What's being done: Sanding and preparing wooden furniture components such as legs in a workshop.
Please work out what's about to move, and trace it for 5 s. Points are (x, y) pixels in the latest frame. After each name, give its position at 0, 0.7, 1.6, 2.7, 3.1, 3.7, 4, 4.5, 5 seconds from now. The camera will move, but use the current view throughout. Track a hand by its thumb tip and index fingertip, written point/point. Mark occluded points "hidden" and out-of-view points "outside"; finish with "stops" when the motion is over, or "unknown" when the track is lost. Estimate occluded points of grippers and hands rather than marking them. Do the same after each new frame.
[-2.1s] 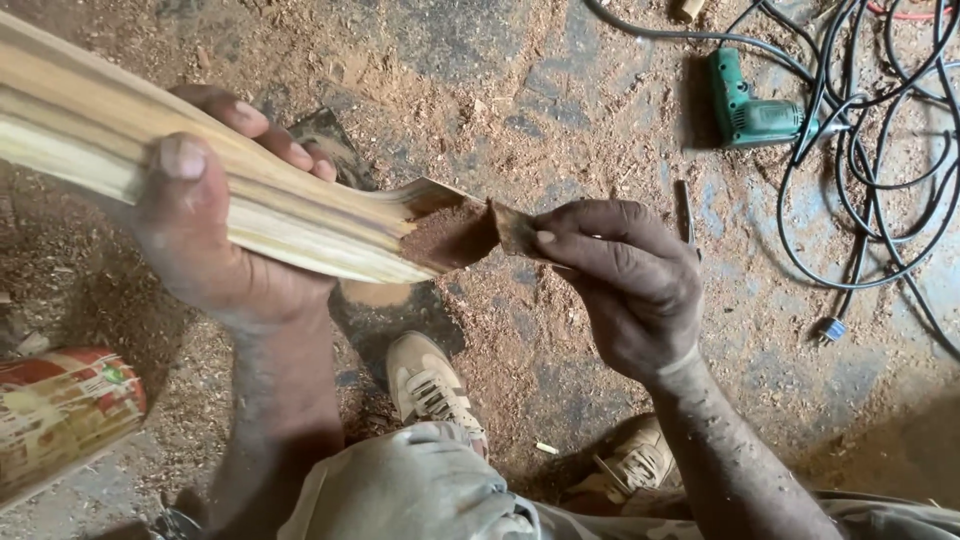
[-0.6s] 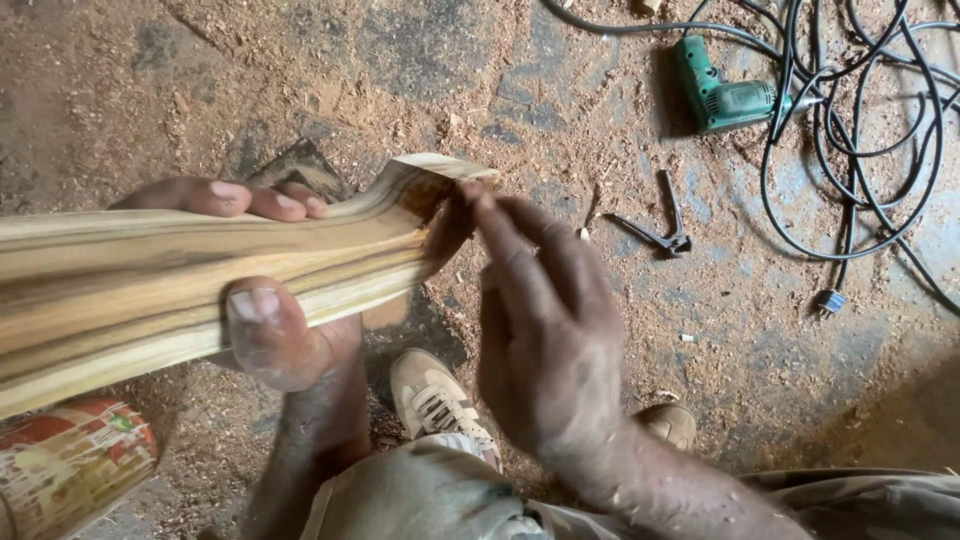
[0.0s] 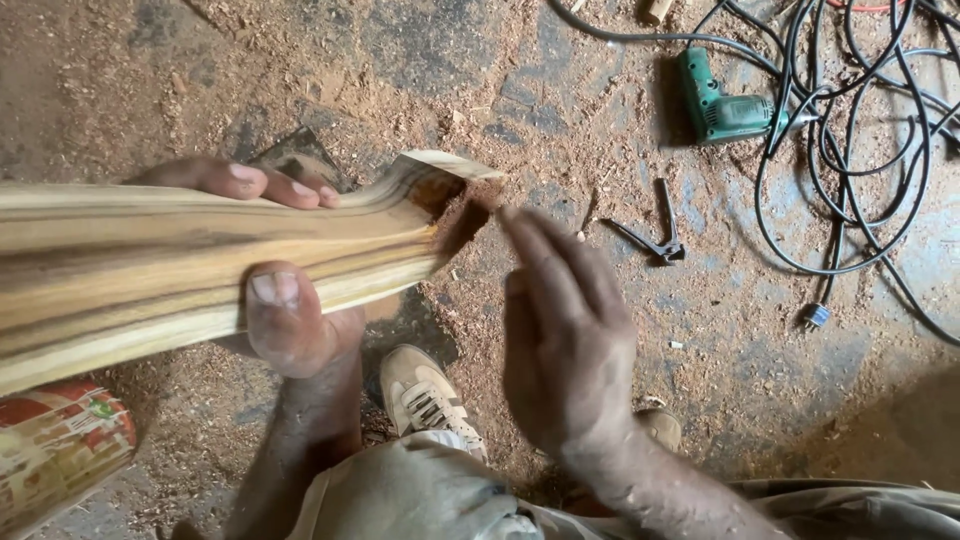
curved wooden furniture leg: (202, 267) (331, 108) (422, 114) hidden hidden hidden (271, 171) (363, 161) (373, 168)
flat metal putty scraper: (507, 222) (536, 247) (431, 311) (502, 270) (517, 236) (530, 253) (480, 322) (443, 303) (414, 323)
left hand: (283, 254)/(211, 191) (319, 114)/(343, 22) (424, 145)/(424, 64) unknown
right hand: (520, 274)/(509, 223) (606, 262)/(578, 238) (484, 333)/(450, 323) (527, 294)/(511, 265) (538, 255)/(514, 238) (578, 280)/(554, 265) (546, 336)/(512, 328) (485, 335)/(456, 315) (453, 353)/(420, 339)

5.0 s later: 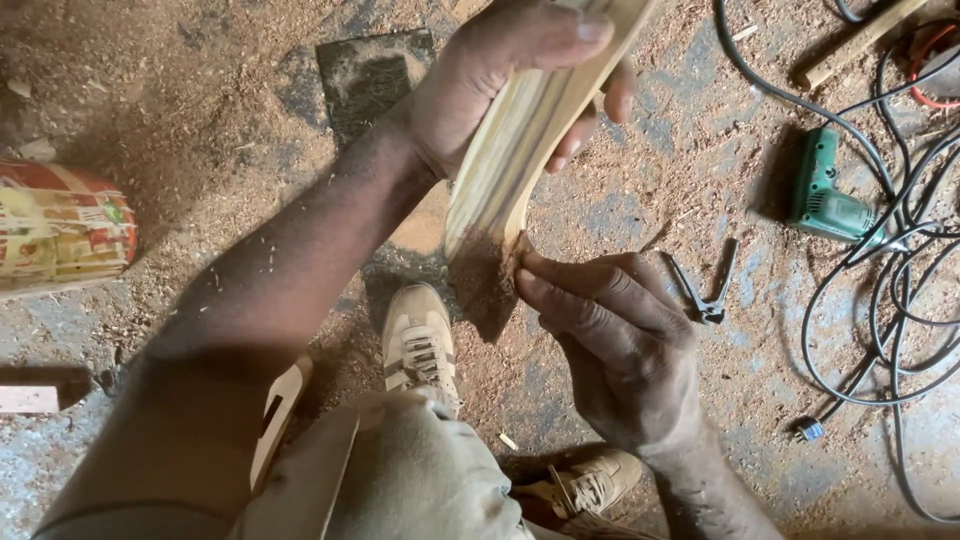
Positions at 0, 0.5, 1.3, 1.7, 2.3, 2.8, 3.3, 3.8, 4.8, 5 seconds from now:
curved wooden furniture leg: (552, 83) (555, 91) outside (481, 97) (499, 121) (460, 109) (473, 69) (509, 86) (381, 93) (201, 54)
flat metal putty scraper: (519, 262) (521, 300) (800, 232) (772, 187) (813, 198) (736, 205) (786, 196) (798, 187) (593, 182) (510, 238)
left hand: (584, 42)/(624, 52) (535, 33)/(608, 98) (569, 54)/outside (526, 147)/outside (539, 166)/(432, 8) (499, 140)/outside (380, 33)/(448, 21) (454, 36)/(507, 39) (476, 116)/(424, 57) (263, 67)/(262, 62)
right hand: (537, 310)/(526, 281) (549, 335)/(530, 326) (801, 246)/(818, 230) (710, 244)/(777, 198) (723, 220)/(826, 178) (666, 243)/(740, 180) (768, 294)/(791, 225) (800, 301)/(798, 224) (607, 230)/(605, 188) (530, 253)/(521, 236)

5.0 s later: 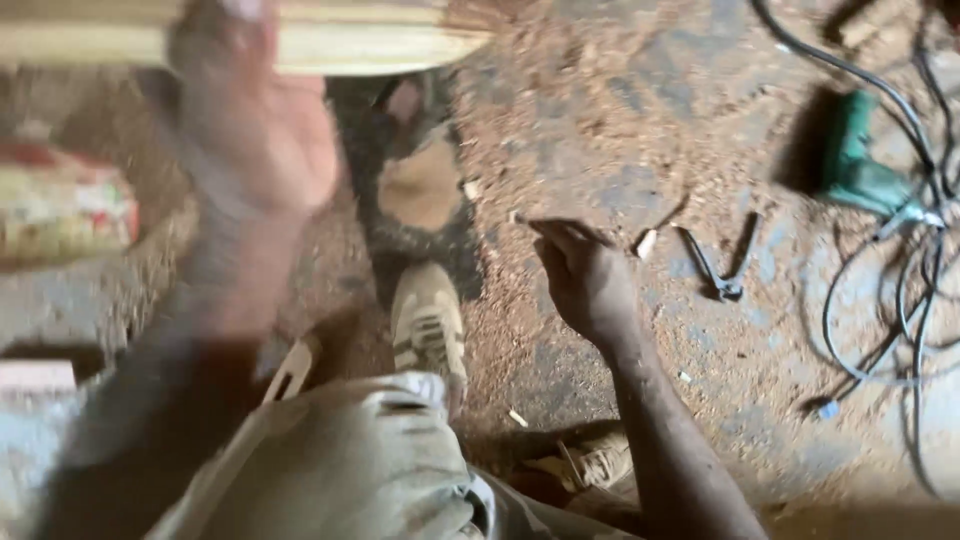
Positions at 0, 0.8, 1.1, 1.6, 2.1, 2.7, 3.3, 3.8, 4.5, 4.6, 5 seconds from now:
curved wooden furniture leg: (195, 33) outside outside (236, 176) (316, 219) (345, 195) (364, 206) (391, 205) (848, 328) (696, 295) (574, 221)
flat metal putty scraper: (528, 224) (403, 97) (391, 81) (574, 132) (605, 141) (587, 171) (624, 193) (672, 172) outside (821, 79) (813, 266)
left hand: (264, 46)/(262, 40) outside outside (258, 181)/(253, 149) (324, 219)/(342, 186) (273, 190)/(346, 179) (302, 189)/(381, 162) (368, 214)/(412, 176) (644, 339)/(696, 197) (636, 339)/(658, 250) (583, 264)/(590, 223)
right hand: (549, 239)/(539, 221) (396, 140)/(384, 109) (410, 109)/(386, 92) (579, 189)/(590, 121) (580, 199)/(626, 133) (597, 221)/(607, 172) (613, 248)/(640, 203) (685, 203)/(692, 137) outside (949, 152)/(912, 29) (818, 356)/(832, 293)

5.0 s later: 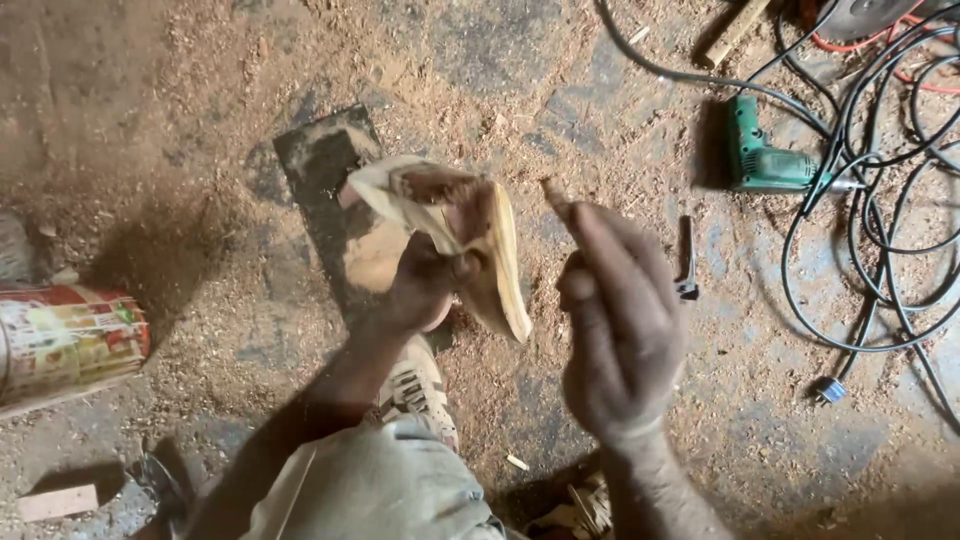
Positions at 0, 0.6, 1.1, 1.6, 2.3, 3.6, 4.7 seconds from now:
curved wooden furniture leg: (458, 233) (458, 236) (464, 239) (462, 228) (405, 243) (463, 270) (456, 268)
flat metal putty scraper: (558, 202) (490, 229) (522, 222) (481, 255) (595, 243) (500, 162) (469, 179)
left hand: (466, 264)/(481, 234) (475, 267)/(494, 231) (475, 274)/(480, 261) (468, 255)/(483, 237) (440, 256)/(443, 210) (437, 241)/(490, 249) (425, 233)/(477, 224)
right hand: (590, 273)/(581, 220) (513, 287)/(503, 239) (542, 291)/(533, 242) (500, 318)/(487, 279) (659, 268)/(629, 230) (489, 230)/(473, 204) (470, 249)/(453, 214)

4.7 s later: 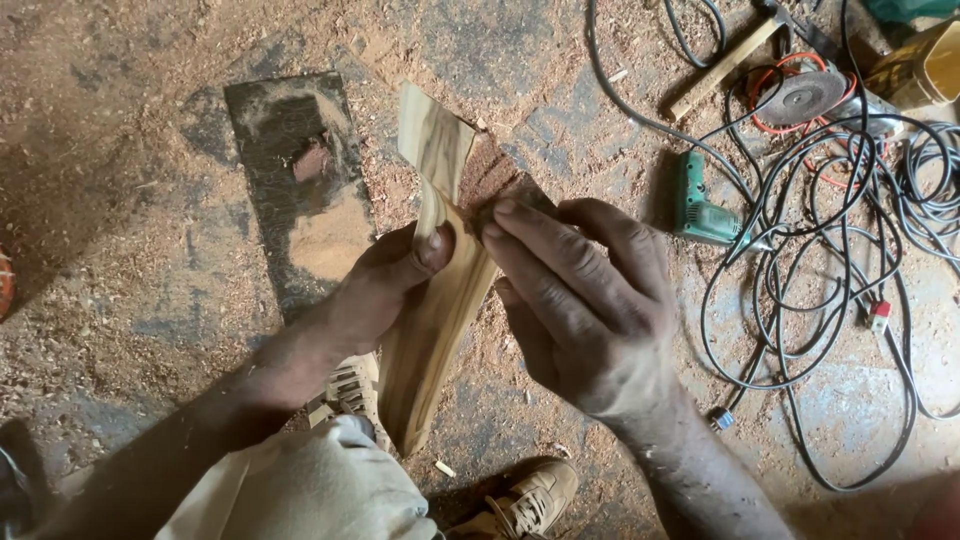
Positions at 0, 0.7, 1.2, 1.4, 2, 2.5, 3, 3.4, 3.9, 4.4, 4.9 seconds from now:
curved wooden furniture leg: (447, 278) (464, 287) (472, 290) (474, 286) (425, 241) (412, 235) (416, 234) (394, 164) (460, 257) (456, 260) (441, 253)
flat metal putty scraper: (518, 202) (562, 193) (504, 179) (506, 174) (591, 238) (523, 237) (491, 288) (540, 251) (537, 199) (532, 202) (536, 224)
left hand: (432, 239)/(467, 235) (427, 269)/(469, 302) (446, 273)/(489, 288) (447, 271)/(483, 295) (448, 266)/(465, 196) (425, 263)/(409, 168) (423, 258)/(420, 171) (373, 178)/(388, 183) (450, 214)/(500, 199) (444, 213)/(475, 217) (417, 181)/(459, 213)
right hand: (501, 272)/(499, 235) (612, 252)/(584, 192) (528, 250)/(519, 204) (529, 235)/(515, 194) (611, 265)/(620, 232) (537, 291)/(538, 254) (506, 336)/(503, 290) (542, 307)/(547, 271) (511, 272)/(509, 237) (516, 263)/(511, 226) (517, 273)/(510, 232)

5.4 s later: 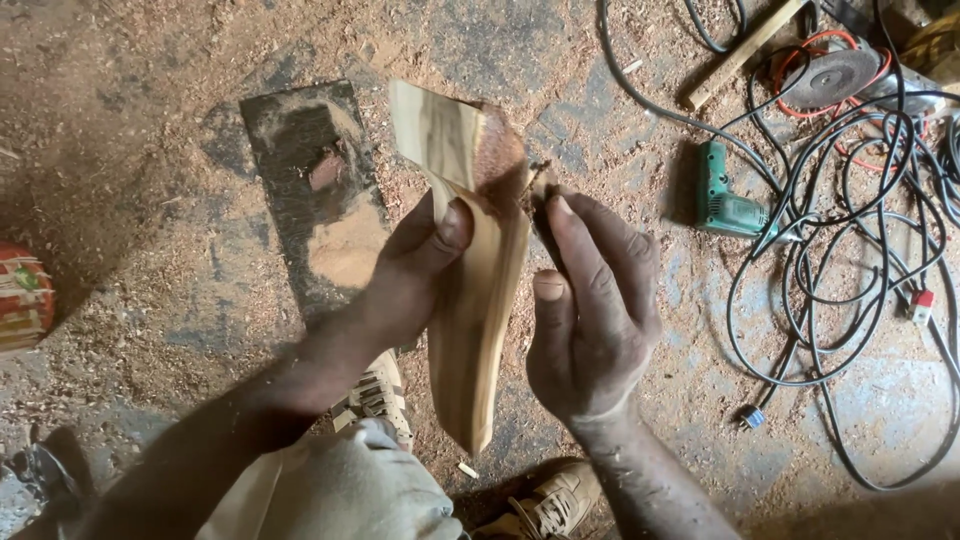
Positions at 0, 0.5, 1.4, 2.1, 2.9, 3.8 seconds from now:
curved wooden furniture leg: (477, 270) (476, 285) (455, 241) (453, 217) (465, 217) (471, 236)
flat metal putty scraper: (545, 210) (561, 200) (593, 240) (473, 313) (522, 280) (487, 266)
left hand: (452, 215)/(484, 188) (462, 234)/(509, 211) (432, 232)/(448, 196) (435, 225)/(429, 198) (466, 257)/(463, 184) (432, 265)/(437, 189)
right hand: (550, 267)/(557, 206) (553, 274)/(562, 219) (599, 257)/(581, 230) (517, 350)/(498, 320) (552, 297)/(549, 247) (496, 328)/(502, 280)

